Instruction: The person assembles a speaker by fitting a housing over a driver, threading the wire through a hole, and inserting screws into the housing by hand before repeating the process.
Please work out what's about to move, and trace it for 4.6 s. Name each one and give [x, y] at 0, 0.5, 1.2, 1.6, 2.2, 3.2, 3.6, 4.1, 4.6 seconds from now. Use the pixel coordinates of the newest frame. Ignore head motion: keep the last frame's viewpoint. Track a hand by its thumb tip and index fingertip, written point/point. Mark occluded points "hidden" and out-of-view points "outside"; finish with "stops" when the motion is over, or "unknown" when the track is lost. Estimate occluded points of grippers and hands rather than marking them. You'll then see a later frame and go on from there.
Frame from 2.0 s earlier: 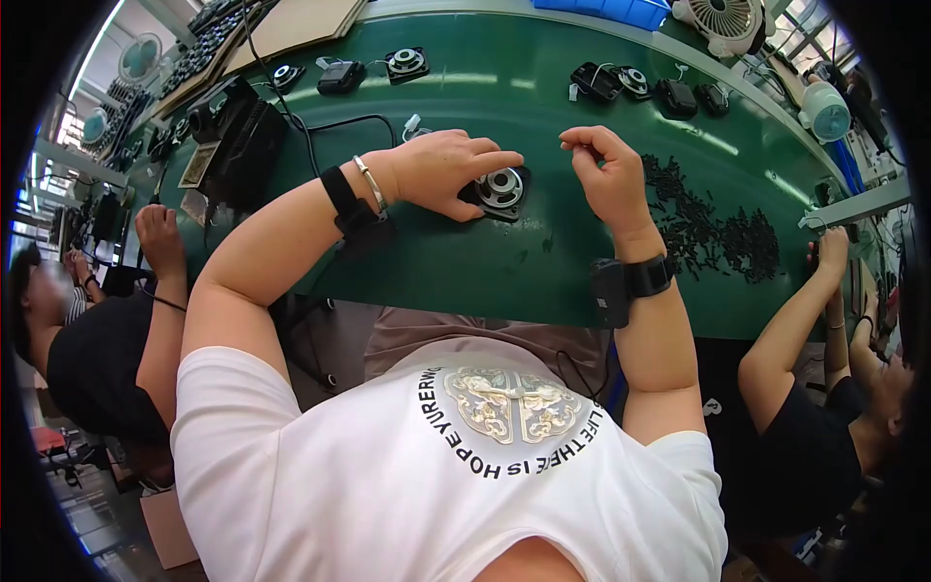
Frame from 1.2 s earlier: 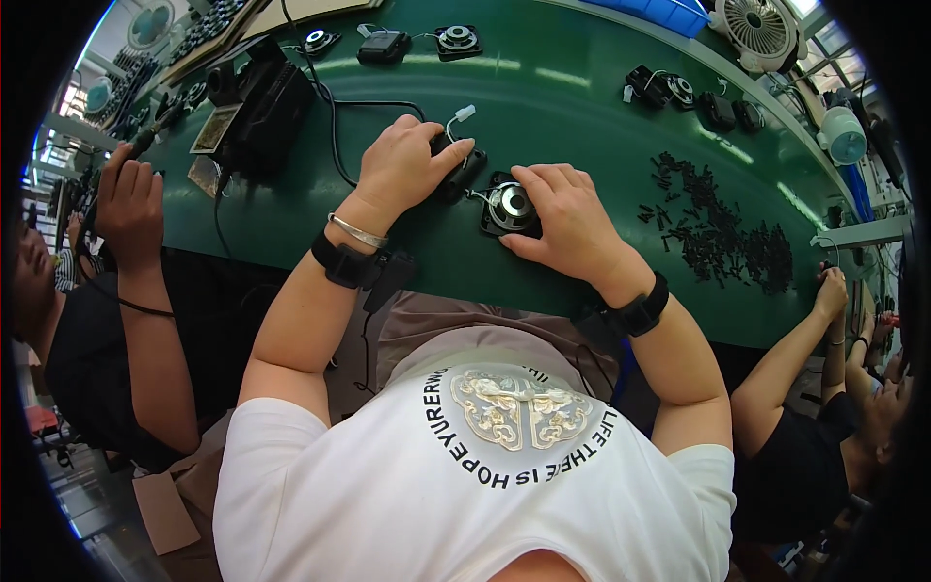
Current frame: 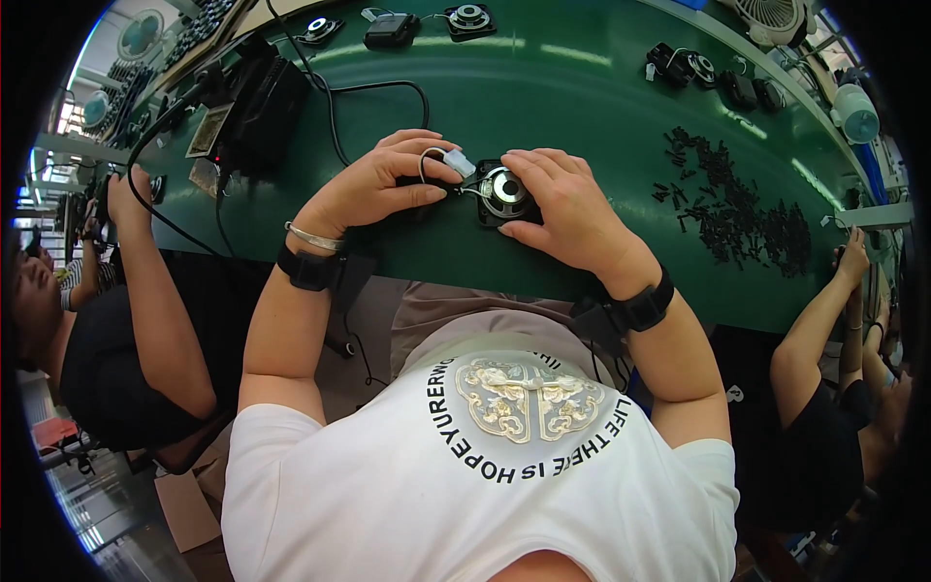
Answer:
black speaker housing with white wire: [422, 186] [449, 188] [509, 180] [517, 182] [531, 181] [540, 194] [524, 193] [493, 213] [500, 218]
left hand: [446, 197]/[453, 182] [443, 151]/[438, 147] [507, 135]/[472, 141] [499, 162]/[492, 159] [502, 214]/[537, 124] [507, 215]/[545, 129] [497, 227]/[520, 145] [499, 242]/[511, 186] [483, 250]/[510, 190]
right hand: [514, 226]/[506, 157] [510, 231]/[508, 153] [512, 207]/[519, 131] [519, 210]/[518, 140] [532, 211]/[539, 143] [548, 223]/[548, 156] [532, 229]/[533, 157] [523, 282]/[525, 203] [516, 245]/[495, 171]

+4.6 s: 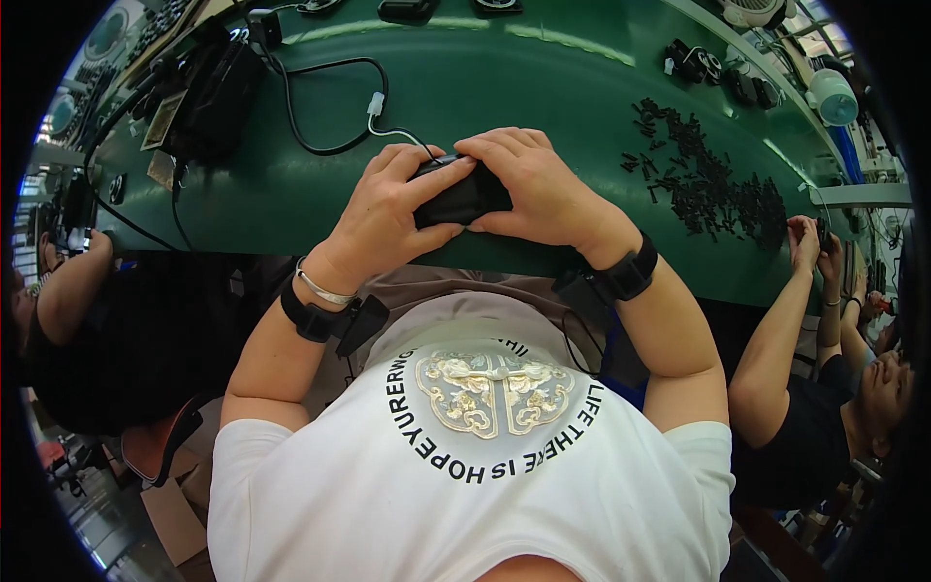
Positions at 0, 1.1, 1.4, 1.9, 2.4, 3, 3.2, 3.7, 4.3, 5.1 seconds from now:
small black screw: hidden [557, 153] [487, 149] hidden hidden hidden hidden hidden hidden hidden
left hand: [444, 228]/[470, 164] [459, 225]/[480, 176] [460, 227]/[480, 178] [460, 226]/[482, 174] [458, 223]/[478, 173] [455, 223]/[480, 173] [460, 217]/[480, 173] stops
right hand: [479, 221]/[454, 145] [574, 155]/[578, 150] [495, 147]/[505, 140] [628, 119]/[633, 114] [625, 133]/[623, 125] [532, 177]/[536, 174] [534, 308]/[533, 307] [502, 232]/[499, 218] [479, 239]/[476, 230] [503, 203]/[505, 194]

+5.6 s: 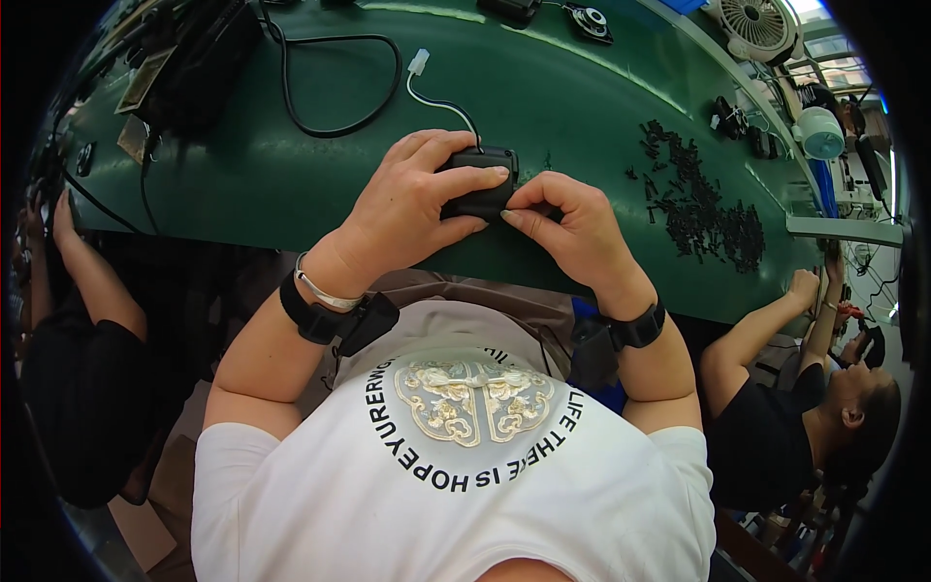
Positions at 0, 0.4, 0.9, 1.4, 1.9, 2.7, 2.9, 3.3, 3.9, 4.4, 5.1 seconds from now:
right hand: [507, 219]/[515, 207] [578, 189]/[585, 172] [635, 177]/[636, 165] [496, 205]/[501, 195] [467, 209]/[472, 200] [481, 227]/[471, 208] [605, 190]/[604, 177] [628, 186]/[629, 177] [634, 190]/[631, 176] [520, 170]/[516, 162] [474, 151]/[464, 138]

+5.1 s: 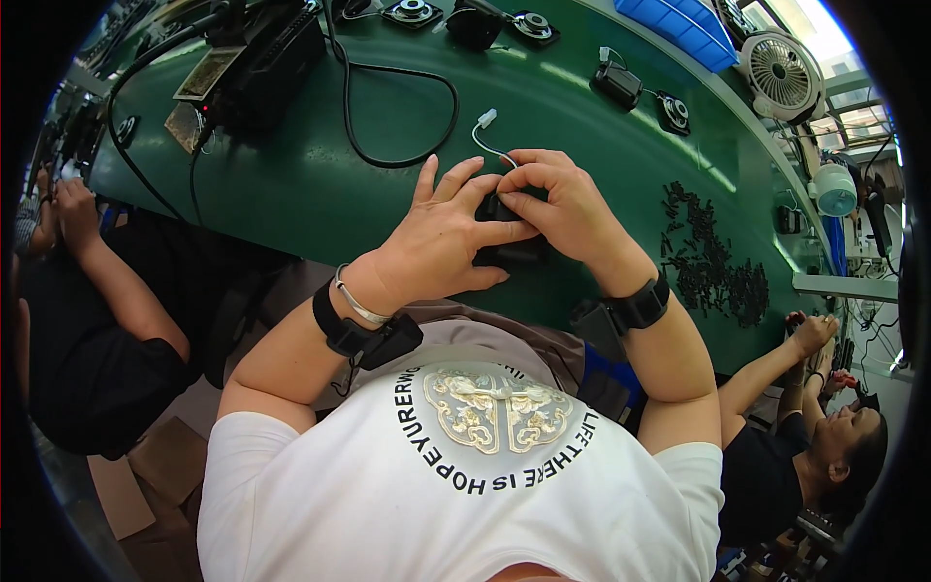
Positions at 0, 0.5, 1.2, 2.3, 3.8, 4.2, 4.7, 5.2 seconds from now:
black speaker housing with white wire: [511, 230] [502, 232] [510, 231] [736, 127] [750, 164] stops
black speaker housing with white wire: [474, 25] [474, 25] [474, 25] [474, 25] [474, 25] [474, 25] [551, 24] [581, 119]
speaker driver with silver magnet: [532, 26] [532, 26] [532, 26] [532, 26] [532, 26] [532, 26] [593, 41] [605, 138]
left hand: [491, 273]/[526, 232] [478, 268]/[530, 232] [477, 269]/[528, 234] [720, 136]/[735, 114] [604, 41]/[600, 7] [542, 64]/[520, 5] [528, 72]/[540, 39] [512, 127]/[531, 101]
right hand: [511, 199]/[503, 185] [596, 211]/[587, 196] [550, 206]/[524, 189] [540, 209]/[531, 203] [593, 202]/[590, 191] [608, 84]/[601, 37] [596, 81]/[571, 39] [569, 171]/[592, 116]

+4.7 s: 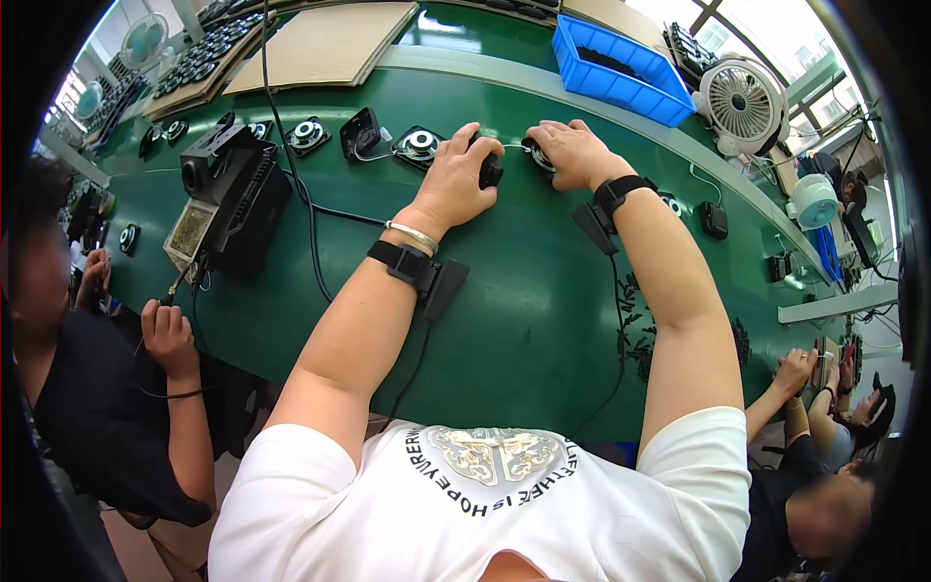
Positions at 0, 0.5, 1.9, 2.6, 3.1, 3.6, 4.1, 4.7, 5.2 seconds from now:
black speaker housing with white wire: [486, 166] [501, 257] [473, 347] [473, 340] [478, 345] [469, 347] [462, 345] [459, 345] [471, 343]
speaker driver with silver magnet: [541, 151] [543, 253] hidden hidden hidden hidden hidden hidden hidden
left hand: [489, 185]/[497, 149] [472, 256]/[487, 228] [452, 333]/[448, 303] [418, 300]/[445, 282] [458, 334]/[476, 325] [453, 360]/[473, 283] [445, 358]/[470, 279] [446, 363]/[467, 282] [404, 338]/[405, 280]
right hand: [558, 176]/[531, 135] [532, 284]/[551, 224] [481, 350]/[481, 293] [472, 356]/[479, 291] [474, 357]/[481, 294] [479, 365]/[480, 300] [478, 370]/[470, 303] [477, 368]/[467, 302] [473, 358]/[474, 293]

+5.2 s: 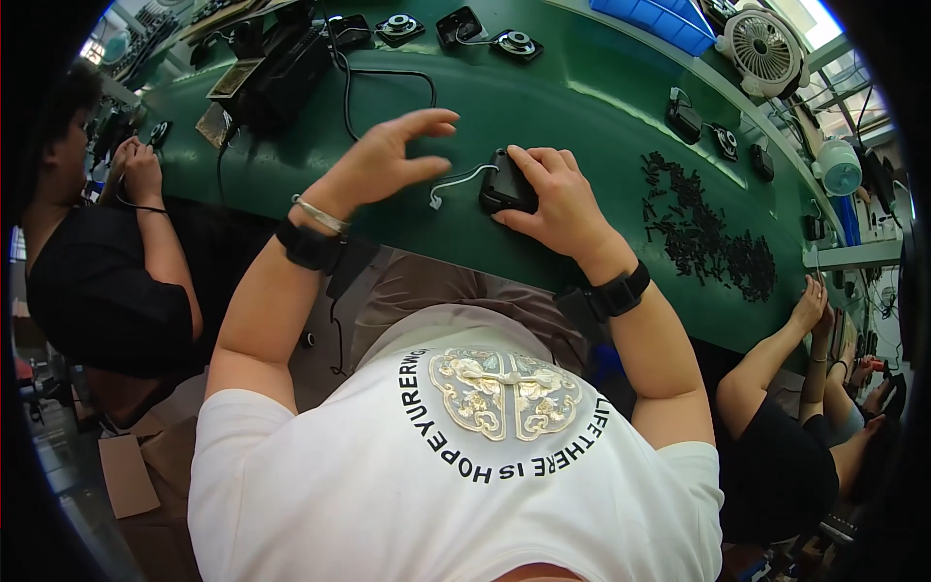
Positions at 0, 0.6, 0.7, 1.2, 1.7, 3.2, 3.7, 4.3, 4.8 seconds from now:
black speaker housing with white wire: [508, 183] [511, 218] [508, 209] [510, 213] [491, 193] [478, 196] [468, 177] [476, 198] [497, 187]
left hand: [439, 173]/[446, 119] [499, 239]/[515, 200] [500, 244]/[516, 206] [491, 240]/[512, 202] [462, 224]/[491, 188] [458, 224]/[496, 192] [448, 220]/[475, 166] [441, 230]/[491, 200] [465, 217]/[516, 190]
right hand: [506, 217]/[512, 147] [515, 255]/[536, 179] [533, 257]/[540, 176] [536, 235]/[504, 172] [509, 223]/[499, 153] [569, 176]/[577, 133] [575, 163]/[574, 159] [615, 235]/[609, 227] [576, 231]/[573, 225]

